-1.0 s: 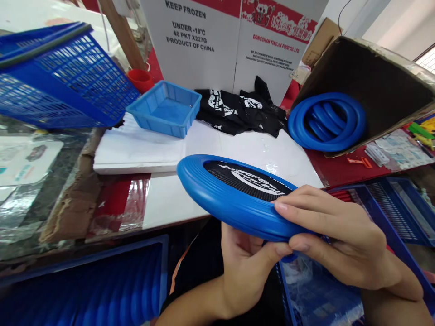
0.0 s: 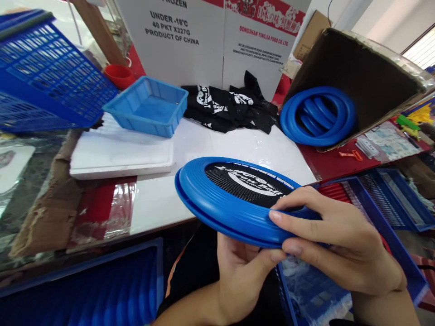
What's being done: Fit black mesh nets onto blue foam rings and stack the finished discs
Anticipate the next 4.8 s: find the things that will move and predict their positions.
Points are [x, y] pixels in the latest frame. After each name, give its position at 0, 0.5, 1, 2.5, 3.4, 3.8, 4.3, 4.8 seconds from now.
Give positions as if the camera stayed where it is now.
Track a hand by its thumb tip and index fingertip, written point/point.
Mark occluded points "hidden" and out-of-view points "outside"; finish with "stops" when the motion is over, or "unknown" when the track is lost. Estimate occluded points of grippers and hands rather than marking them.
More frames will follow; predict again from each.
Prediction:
blue ring disc with black Throw Ball mesh: [247, 196] [247, 190] [241, 180] [246, 179] [256, 183] [256, 183] [267, 182] [273, 185]
left hand: [285, 247]/[245, 195] [275, 235]/[247, 192] [266, 220]/[250, 192] [258, 211]/[250, 192] [250, 208]/[240, 220] [249, 208]/[239, 221] [277, 218]/[263, 196] [294, 216]/[269, 184]
right hand: [286, 244]/[266, 220] [280, 233]/[261, 212] [278, 219]/[254, 198] [274, 217]/[254, 197] [255, 231]/[244, 222] [253, 231]/[242, 222] [287, 223]/[276, 198] [306, 212]/[289, 191]

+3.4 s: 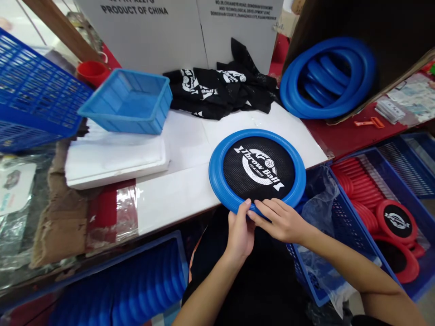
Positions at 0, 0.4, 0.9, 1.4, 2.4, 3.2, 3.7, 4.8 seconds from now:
blue ring disc with black Throw Ball mesh: [258, 170] [258, 171] [266, 170] [270, 173] [267, 172] [252, 178] [245, 179] [245, 179]
left hand: [253, 198]/[245, 210] [253, 198]/[244, 212] [279, 210]/[264, 186] [298, 209]/[268, 171] [293, 211]/[265, 175] [256, 213]/[243, 211] [247, 215]/[231, 200] [243, 216]/[230, 200]
right hand: [262, 220]/[249, 213] [260, 220]/[247, 213] [293, 213]/[278, 187] [315, 202]/[290, 178] [321, 207]/[296, 189] [296, 195]/[302, 186] [292, 191]/[284, 190] [294, 192]/[285, 192]

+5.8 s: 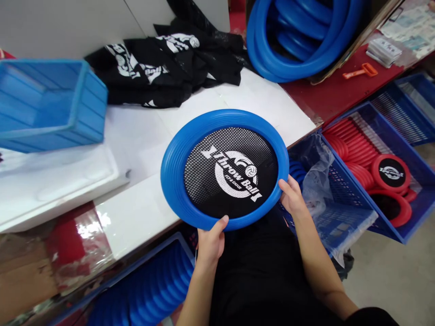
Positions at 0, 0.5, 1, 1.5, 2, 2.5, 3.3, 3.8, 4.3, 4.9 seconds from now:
blue ring disc with black Throw Ball mesh: [226, 169] [227, 168] [233, 168] [235, 168] [258, 210] [247, 216] [258, 211] [260, 215] [254, 217] [251, 221]
left hand: [229, 213]/[212, 196] [227, 211]/[212, 194] [234, 211]/[218, 195] [235, 214]/[222, 202] [234, 226]/[252, 211] [241, 228]/[247, 207] [259, 231]/[259, 207] [260, 241]/[255, 207] [240, 243]/[241, 215] [246, 248]/[238, 216]
right hand: [278, 180]/[273, 174] [277, 173]/[273, 169] [282, 188]/[273, 180] [278, 181]/[275, 175] [277, 222]/[261, 208] [261, 218]/[255, 207] [270, 222]/[265, 204] [277, 222]/[270, 207] [275, 224]/[270, 202] [269, 253]/[266, 211]

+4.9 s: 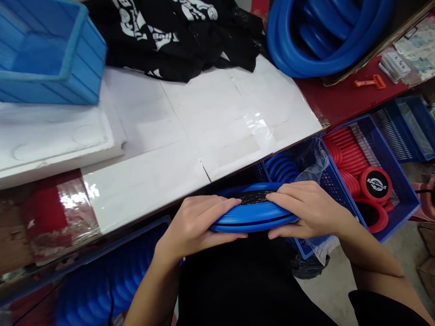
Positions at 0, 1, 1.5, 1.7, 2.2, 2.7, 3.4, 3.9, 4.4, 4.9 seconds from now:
left hand: [246, 235]/[241, 202] [212, 226]/[215, 200] [253, 222]/[255, 197] [251, 218]/[251, 196] [217, 229]/[223, 205] [208, 238]/[216, 206] [257, 231]/[256, 206] [206, 244]/[216, 204] [252, 222]/[251, 199] [213, 238]/[218, 204]
right hand: [270, 241]/[268, 202] [286, 197]/[282, 185] [272, 225]/[267, 197] [267, 218]/[267, 196] [283, 222]/[275, 197] [294, 222]/[286, 195] [275, 231]/[270, 205] [287, 215]/[280, 191] [273, 222]/[269, 195] [302, 210]/[294, 183]

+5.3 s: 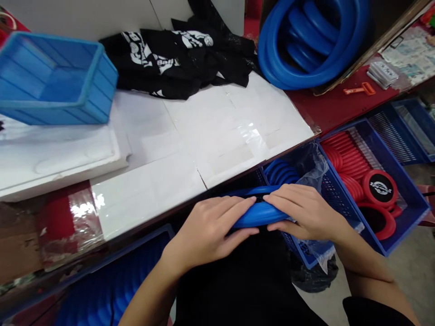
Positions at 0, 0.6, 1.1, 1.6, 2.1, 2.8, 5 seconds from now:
blue ring disc with black Throw Ball mesh: [258, 208] [243, 208] [251, 206] [243, 206] [252, 207] [234, 203] hidden
left hand: [257, 228]/[256, 200] [208, 232]/[216, 202] [241, 224]/[250, 199] [217, 229]/[224, 204] [249, 226]/[251, 198] [232, 215]/[232, 194] unknown
right hand: [268, 228]/[264, 200] [269, 224]/[262, 190] [269, 228]/[261, 199] [266, 230]/[261, 189] [259, 225]/[258, 200] [241, 213]/[237, 192] outside

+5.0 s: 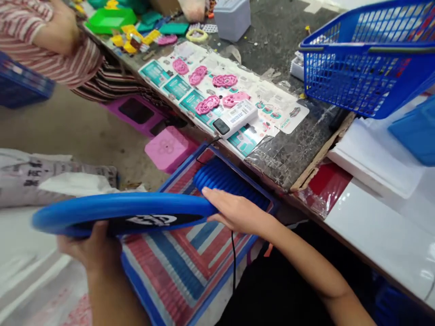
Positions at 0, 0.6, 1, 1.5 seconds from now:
blue ring disc with black Throw Ball mesh: [129, 215] [184, 168] stops
right hand: [211, 218]/[203, 196] [299, 198]/[295, 183] [298, 200]/[297, 175] [300, 198]/[298, 173]

